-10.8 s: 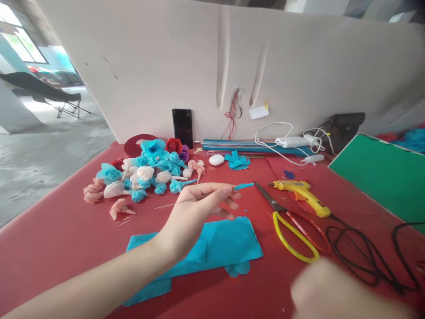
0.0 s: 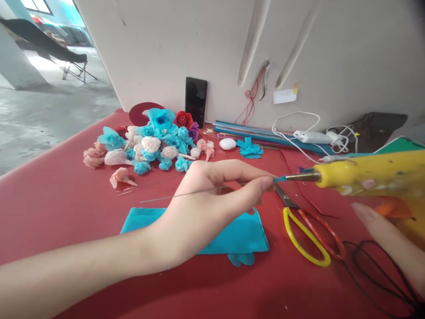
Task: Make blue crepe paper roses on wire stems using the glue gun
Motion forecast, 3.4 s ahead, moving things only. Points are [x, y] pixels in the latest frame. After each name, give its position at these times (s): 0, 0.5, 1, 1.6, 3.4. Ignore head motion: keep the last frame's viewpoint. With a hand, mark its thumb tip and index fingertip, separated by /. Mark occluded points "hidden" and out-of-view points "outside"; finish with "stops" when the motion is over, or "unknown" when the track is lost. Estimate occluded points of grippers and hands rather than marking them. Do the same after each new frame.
yellow hot glue gun: hidden hidden [327, 187] [362, 200] [362, 200]
wire stem with blue wrapped tip: [214, 189] [229, 185] [218, 180] [241, 191] [257, 209]
left hand: [269, 181]/[277, 204] [258, 176]/[266, 189] [238, 176]/[240, 186] [289, 202]/[296, 233] [300, 219]/[308, 250]

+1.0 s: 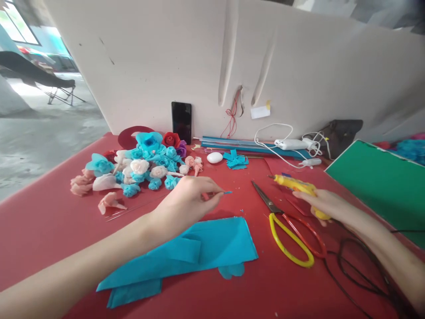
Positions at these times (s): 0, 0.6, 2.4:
yellow hot glue gun: [305, 191] [303, 205] [303, 205]
wire stem with blue wrapped tip: [203, 197] [214, 208] [230, 221]
left hand: [220, 191]/[224, 200] [252, 213]/[254, 239] [261, 226]/[267, 251]
right hand: [297, 192]/[296, 201] [274, 238]/[273, 209] unknown

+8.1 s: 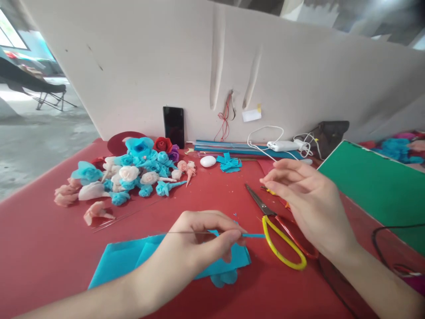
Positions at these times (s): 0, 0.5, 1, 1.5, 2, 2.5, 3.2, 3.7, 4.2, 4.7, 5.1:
wire stem with blue wrapped tip: [212, 233] [214, 235] [216, 235] [218, 243] [218, 257] [218, 258] [197, 219] [196, 222] [198, 221] [199, 220] [201, 214]
left hand: [243, 233]/[242, 253] [245, 233]/[245, 254] [246, 235]/[246, 259] [244, 244]/[246, 263] [244, 256]/[249, 269] [245, 256]/[247, 269] [225, 209]/[232, 210] [228, 216]/[234, 215] [224, 208]/[228, 218] [224, 212]/[226, 229] [222, 206]/[223, 222]
right hand: [266, 181]/[273, 167] [273, 180]/[273, 181] [283, 165]/[280, 187] [263, 175]/[257, 184] [235, 173]/[234, 174] [222, 169]/[223, 165] [238, 205]/[233, 207] [234, 214]/[234, 214] [236, 218]/[240, 214] [236, 216]/[235, 221] [247, 195]/[244, 197]

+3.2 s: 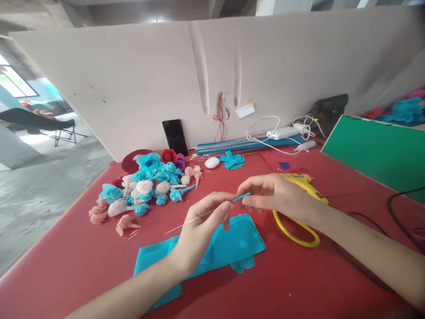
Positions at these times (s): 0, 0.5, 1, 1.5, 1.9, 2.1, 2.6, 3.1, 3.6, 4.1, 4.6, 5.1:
wire stem with blue wrapped tip: [208, 214] [207, 215] [208, 214] [209, 214] [210, 209] [211, 208] [213, 209] [214, 210] [207, 203] [223, 204] [235, 211] [263, 165]
left hand: [230, 201]/[237, 202] [232, 206]/[237, 205] [227, 200]/[233, 207] [229, 204]/[232, 217] [227, 199]/[230, 212] [226, 199]/[228, 212] [227, 200]/[229, 215] [230, 201]/[231, 213] [216, 194]/[223, 196] [221, 221]/[235, 182] [226, 221]/[240, 185] [251, 272]/[257, 267]
right hand: [240, 196]/[237, 198] [237, 204]/[238, 204] [240, 207]/[242, 203] [239, 205]/[238, 209] [245, 186]/[244, 188] [256, 167]/[256, 166] [256, 158]/[256, 169] [250, 175]/[249, 179] [249, 184]/[244, 164] [236, 199]/[227, 201] [235, 204]/[236, 213] [262, 160]/[262, 165]

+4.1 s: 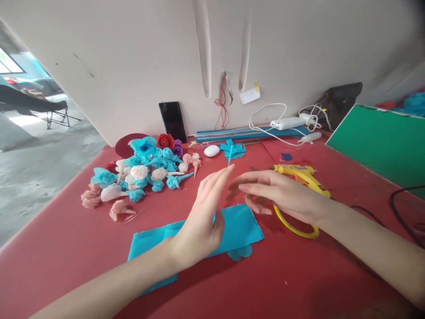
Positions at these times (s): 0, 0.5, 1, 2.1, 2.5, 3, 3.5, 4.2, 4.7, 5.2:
wire stem with blue wrapped tip: [222, 193] [235, 201] [268, 153] [264, 158] [250, 174] [235, 206] [236, 208] [241, 214] [244, 207] [245, 206]
blue crepe paper petal: [244, 252] [244, 252] [244, 252] [240, 245] [227, 194] [219, 182] [219, 187] [226, 195] [233, 193] [231, 190]
left hand: [219, 210]/[237, 170] [224, 210]/[242, 174] [247, 261]/[254, 256] [242, 242]/[250, 250] [232, 189]/[229, 196] [221, 181]/[227, 177] [229, 190]/[224, 185] [235, 199]/[233, 196] [228, 191]/[238, 188] [229, 192]/[242, 179]
right hand: [237, 188]/[226, 190] [236, 193]/[237, 202] [268, 147]/[267, 153] [262, 153]/[263, 157] [247, 186]/[249, 194] [234, 221]/[241, 238] [236, 219]/[242, 235] [238, 217]/[239, 232] [243, 215]/[238, 225] [244, 212]/[238, 218]

